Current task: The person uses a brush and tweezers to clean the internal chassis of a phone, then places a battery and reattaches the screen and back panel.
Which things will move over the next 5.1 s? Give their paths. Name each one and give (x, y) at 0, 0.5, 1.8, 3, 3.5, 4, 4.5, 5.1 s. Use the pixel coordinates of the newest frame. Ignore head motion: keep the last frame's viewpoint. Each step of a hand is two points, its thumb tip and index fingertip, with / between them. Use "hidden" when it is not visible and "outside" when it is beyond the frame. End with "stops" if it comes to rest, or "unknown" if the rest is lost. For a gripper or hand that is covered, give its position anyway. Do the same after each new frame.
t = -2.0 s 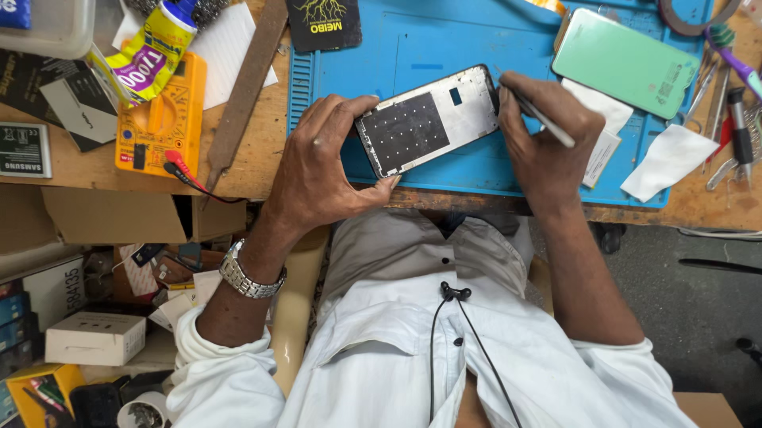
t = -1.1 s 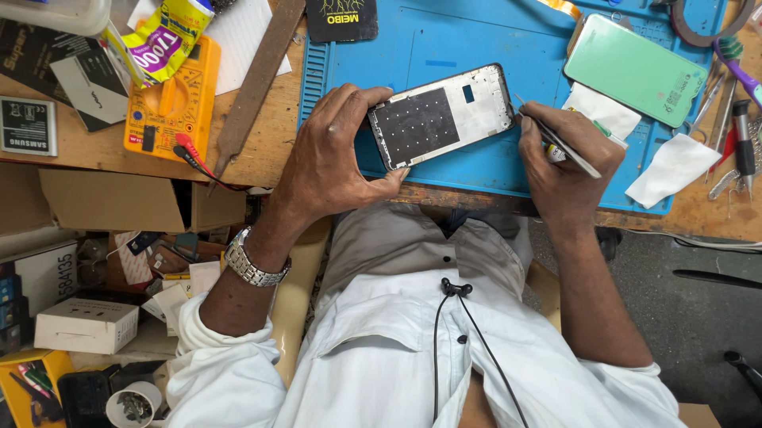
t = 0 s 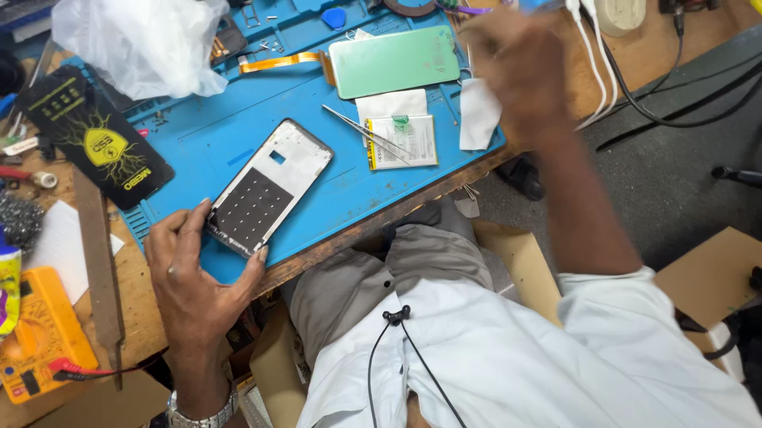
phone chassis: (270, 188) (285, 167) (256, 183) (258, 182) (259, 184) (247, 183) (246, 195) (259, 188)
purple toothbrush: (474, 11) hidden (348, 131) (327, 185) (311, 208) (267, 232) (252, 237) (308, 189)
left hand: (260, 247)/(203, 200) (278, 221)/(193, 164) (249, 248)/(189, 208) (253, 247)/(189, 208) (258, 247)/(191, 208) (251, 245)/(172, 209) (253, 245)/(142, 206) (256, 243)/(161, 203)

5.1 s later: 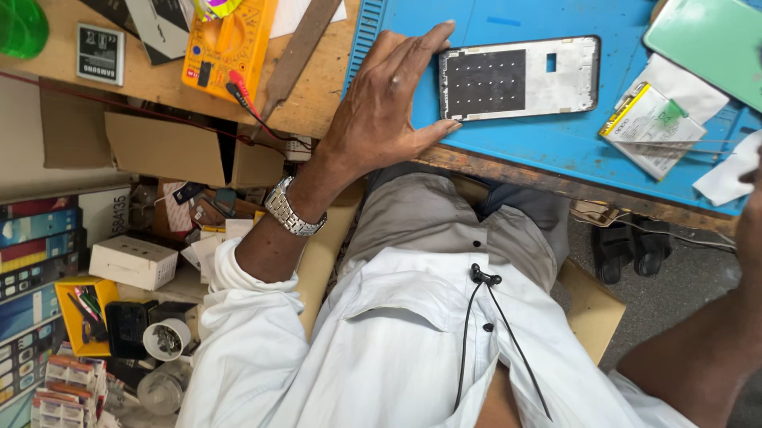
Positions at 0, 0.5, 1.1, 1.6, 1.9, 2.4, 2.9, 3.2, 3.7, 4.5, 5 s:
phone chassis: (519, 78) (504, 78) (511, 70) (515, 60) (514, 57) (522, 57) (522, 57) (519, 59) (513, 55) (508, 57) (500, 58)
metal tweezers: (669, 145) (669, 145) (669, 145) (740, 118) (589, 106) (531, 114) (526, 116) (530, 117) (636, 77) (654, 75) (655, 72)
purple toothbrush: (549, 115) (629, 111) outside hidden hidden hidden hidden hidden hidden outside outside
left hand: (450, 127)/(442, 22) (439, 133)/(441, 38) (448, 129)/(454, 36) (451, 120)/(455, 32) (450, 121)/(454, 34) (447, 119)/(453, 37) (447, 121)/(455, 40) (447, 120)/(455, 38) (448, 116)/(454, 37) (445, 120)/(455, 34) (443, 120)/(446, 38)
right hand: (745, 155)/(729, 142) (612, 168)/(601, 122) outside (709, 143)/(760, 122) (530, 109)/(564, 100) (494, 111)/(514, 107) (490, 110)/(506, 110) (497, 113)/(509, 111) (578, 77)/(586, 79) (599, 79)/(613, 77) (608, 69)/(616, 68)

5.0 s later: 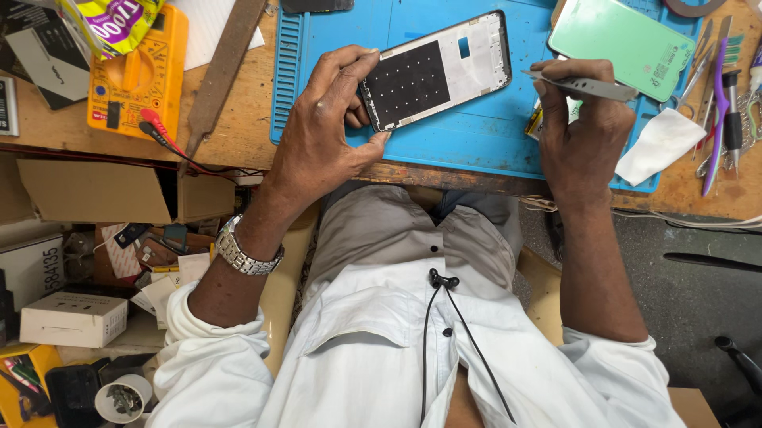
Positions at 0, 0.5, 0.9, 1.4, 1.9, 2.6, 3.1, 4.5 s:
phone chassis: (436, 71) (435, 68) (435, 56) (434, 27) (432, 32) (435, 31) (435, 38) (443, 50)
metal tweezers: (581, 84) (570, 77) (571, 72) (585, 57) (567, 50) (574, 30) (583, 22) (561, 56)
left hand: (388, 136)/(379, 56) (386, 129)/(378, 46) (385, 105)/(379, 19) (415, 66)/(391, 3) (406, 71)/outside (409, 72)/outside (406, 82)/outside (408, 107)/(388, 8)
right hand: (540, 78)/(547, 77) (534, 77)/(541, 75) (534, 72)/(546, 70) (536, 67)/(548, 59) (521, 59)/(535, 53) (529, 44)/(542, 38) (537, 39)/(543, 38) (522, 69)/(532, 66)

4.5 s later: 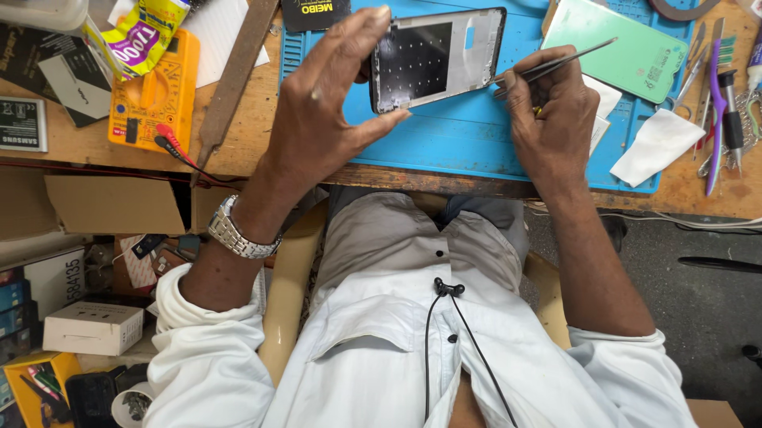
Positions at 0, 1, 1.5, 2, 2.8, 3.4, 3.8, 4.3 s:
phone chassis: (436, 59) (414, 67) (419, 70) (419, 71) (412, 62) stops
metal tweezers: (552, 63) (548, 85) (560, 75) (565, 69) (562, 57) (549, 88) stops
left hand: (406, 114)/(382, 22) (385, 115)/(350, 29) (388, 121)/(354, 38) (388, 125)/(354, 43) (378, 110)/(349, 29) (375, 99)/(348, 20) (373, 99)/(350, 26) (374, 97)/(352, 12)
right hand: (515, 76)/(524, 73) (508, 86)/(521, 84) (517, 82)/(525, 79) (518, 78)/(525, 81) (517, 65)/(528, 66) (504, 92)/(519, 91) stops

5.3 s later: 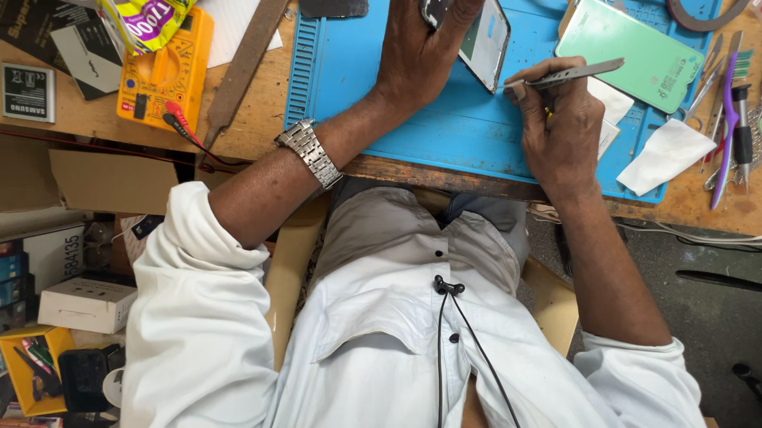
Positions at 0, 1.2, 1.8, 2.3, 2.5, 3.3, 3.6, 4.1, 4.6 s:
phone chassis: (474, 33) (465, 33) (464, 32) (457, 31) (457, 32) (453, 22) (455, 24) (462, 31) (465, 42)
metal tweezers: (563, 76) (568, 59) (568, 40) (567, 33) (567, 34) (570, 16) (567, 16) (547, 67) (553, 59)
left hand: (472, 8)/outside (449, 4)/outside (449, 6)/outside (446, 2)/outside (452, 3)/outside outside outside (435, 5)/outside (432, 22)/outside
right hand: (520, 83)/(536, 79) (524, 66)/(539, 64) (532, 52)/(541, 49) (528, 41)/(542, 36) (528, 47)/(540, 40) (530, 34)/(546, 28) (529, 31)/(543, 25) (508, 72)/(523, 68) (515, 73)/(521, 74)

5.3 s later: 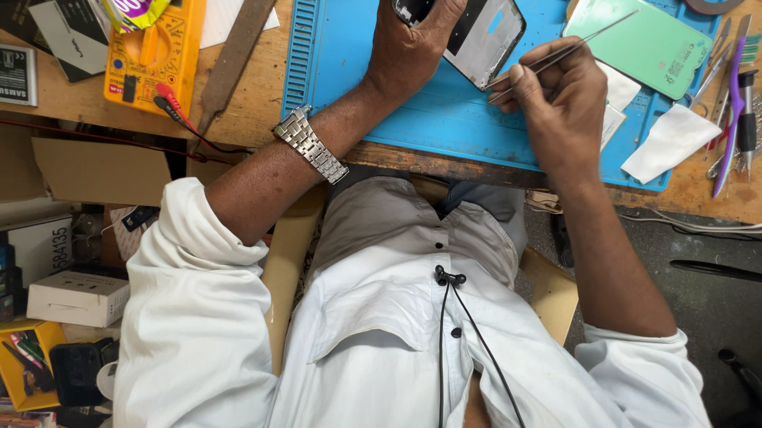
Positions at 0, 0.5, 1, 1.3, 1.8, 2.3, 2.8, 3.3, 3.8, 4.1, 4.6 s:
phone chassis: (472, 29) outside outside (388, 6) (387, 2) (437, 25) (448, 86) (449, 83) (427, 75) (438, 83) (446, 80)
metal tweezers: (562, 52) (533, 78) (533, 78) (533, 78) (533, 78) (533, 78) (533, 78) (533, 78) (533, 78) (544, 69) (533, 6)
purple toothbrush: (735, 113) (735, 113) (598, 106) (509, 102) (462, 147) (458, 97) (457, 17) (465, 12) (542, 42) (552, 40) (552, 40)
left hand: (461, 4)/outside outside outside outside outside outside (332, 6)/outside (340, 8)/outside (330, 17)/outside (337, 16)/outside (363, 16)/outside
right hand: (521, 63)/(529, 63) (656, 86)/(656, 70) (651, 113)/(653, 95) (515, 132)/(495, 96) (505, 163)/(471, 127) (472, 135)/(457, 95) (481, 66)/(457, 27) (485, 69)/(471, 15) (548, 59)/(557, 27) (543, 108)/(554, 82) (507, 9)/outside

